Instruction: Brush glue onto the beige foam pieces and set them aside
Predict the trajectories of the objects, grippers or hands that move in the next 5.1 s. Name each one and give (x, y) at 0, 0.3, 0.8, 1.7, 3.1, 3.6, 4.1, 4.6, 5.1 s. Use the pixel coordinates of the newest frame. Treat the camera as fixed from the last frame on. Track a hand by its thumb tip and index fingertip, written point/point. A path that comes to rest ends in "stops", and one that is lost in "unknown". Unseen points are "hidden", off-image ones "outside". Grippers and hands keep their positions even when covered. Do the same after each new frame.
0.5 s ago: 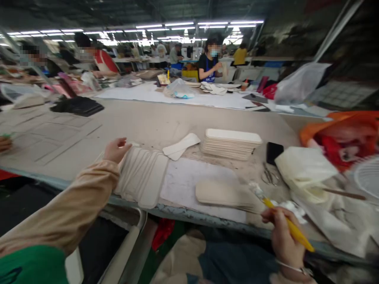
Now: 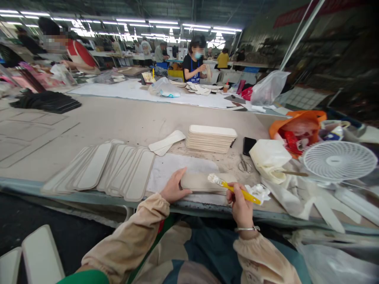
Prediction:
yellow glue brush: (234, 189) (211, 184) (223, 182) (211, 186) (203, 192) (201, 192) (223, 187) (202, 191) (199, 190)
right hand: (237, 186)/(229, 186) (212, 180)/(207, 183) (223, 177)/(219, 181) (208, 181)/(205, 185) (201, 194)/(197, 192) (197, 193)/(191, 192) (224, 187)/(216, 189) (199, 189)/(197, 189) (197, 188)/(194, 189)

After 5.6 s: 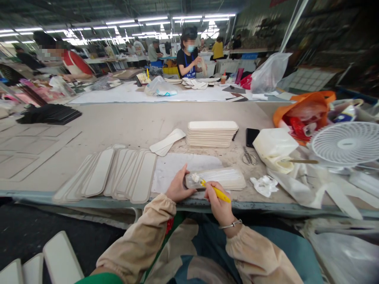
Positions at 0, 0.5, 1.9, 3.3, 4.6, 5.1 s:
yellow glue brush: (211, 188) (252, 186) (276, 179) (250, 173) (247, 176) (247, 174)
white foam strip: (167, 141) (167, 141) (177, 143) (214, 177) stops
left hand: (194, 191)/(187, 165) (195, 193)/(189, 166) (163, 149)/(160, 149) (184, 178)/(183, 175) (191, 180)/(187, 174) (190, 180)/(187, 174)
right hand: (209, 187)/(206, 188) (246, 179)/(244, 183) (271, 179)/(268, 175) (241, 172)/(247, 172) (237, 177)/(241, 174) (240, 177)/(242, 173)

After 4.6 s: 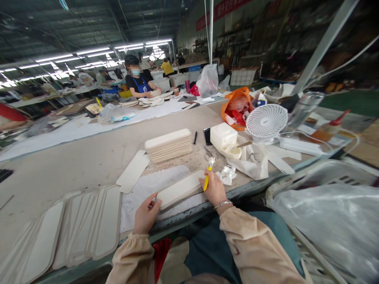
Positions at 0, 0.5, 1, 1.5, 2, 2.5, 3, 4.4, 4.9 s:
yellow glue brush: (208, 174) (208, 172) (216, 172) (223, 174) (230, 175) (228, 176) (228, 175) (227, 175) (220, 189)
beige foam base piece: (181, 192) (181, 192) (183, 193) (192, 205) (203, 221) (219, 225) (218, 222) (200, 216) (186, 223)
white foam strip: (180, 189) (181, 188) (183, 193) (192, 206) (204, 222) (220, 226) (219, 223) (200, 216) (185, 224)
left hand: (160, 200)/(157, 194) (159, 200)/(157, 195) (165, 202)/(160, 189) (183, 215)/(185, 207) (200, 224)/(199, 213) (217, 259)/(222, 249) (223, 263)/(220, 250) (187, 248)/(187, 233) (162, 255)/(160, 237)
right hand: (202, 179)/(204, 175) (204, 177)/(204, 173) (204, 178)/(213, 173) (214, 182)/(222, 176) (219, 182)/(225, 176) (219, 179)/(226, 176) (219, 179)/(226, 175) (217, 181)/(224, 176) (208, 192)/(217, 186)

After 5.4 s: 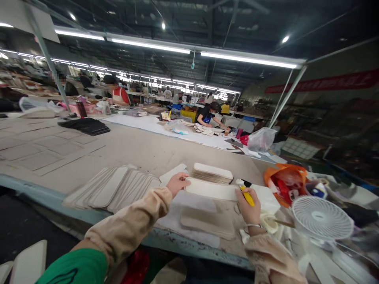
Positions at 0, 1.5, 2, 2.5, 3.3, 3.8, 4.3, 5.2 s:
yellow glue brush: hidden (225, 218) (206, 215) (242, 223) (217, 222) (205, 223) (203, 220) hidden
beige foam base piece: (212, 190) (214, 169) stops
white foam strip: (212, 190) (214, 169) stops
left hand: (193, 183)/(190, 178) (187, 230)/(188, 204) (187, 228)/(189, 202) (188, 226)/(190, 203) (188, 228)/(189, 202) (188, 230)/(189, 202) (188, 230)/(190, 202) (188, 227)/(190, 203)

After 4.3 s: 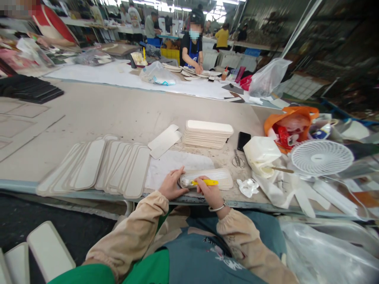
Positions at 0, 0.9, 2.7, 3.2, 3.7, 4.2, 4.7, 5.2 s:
yellow glue brush: (200, 183) hidden (258, 183) (257, 185) (242, 178) (248, 191) (254, 196) (243, 176)
white foam strip: (164, 140) (164, 140) hidden hidden (191, 170) (207, 195) (208, 195) (203, 177)

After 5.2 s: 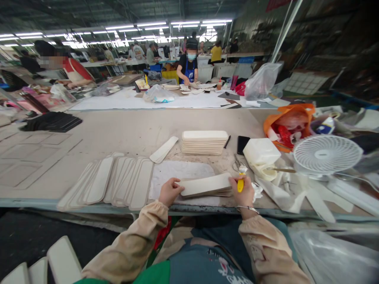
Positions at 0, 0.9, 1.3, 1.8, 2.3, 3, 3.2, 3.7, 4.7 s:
yellow glue brush: (241, 180) (226, 182) (218, 185) (234, 180) (232, 181) (236, 181) (235, 180) (235, 181) (247, 186)
left hand: (183, 188)/(180, 183) (184, 188)/(182, 183) (183, 187)/(182, 184) (184, 187)/(181, 185) (184, 186)/(182, 182) (188, 182)/(186, 179) (188, 182)/(185, 180) (187, 184)/(184, 182) (184, 180)/(180, 179)
right hand: (231, 178)/(238, 179) (220, 183)/(220, 182) (211, 192)/(213, 188) (227, 183)/(229, 179) (226, 183)/(228, 179) (228, 185)/(232, 181) (228, 185)/(231, 181) (227, 185)/(230, 181) (236, 184)/(243, 185)

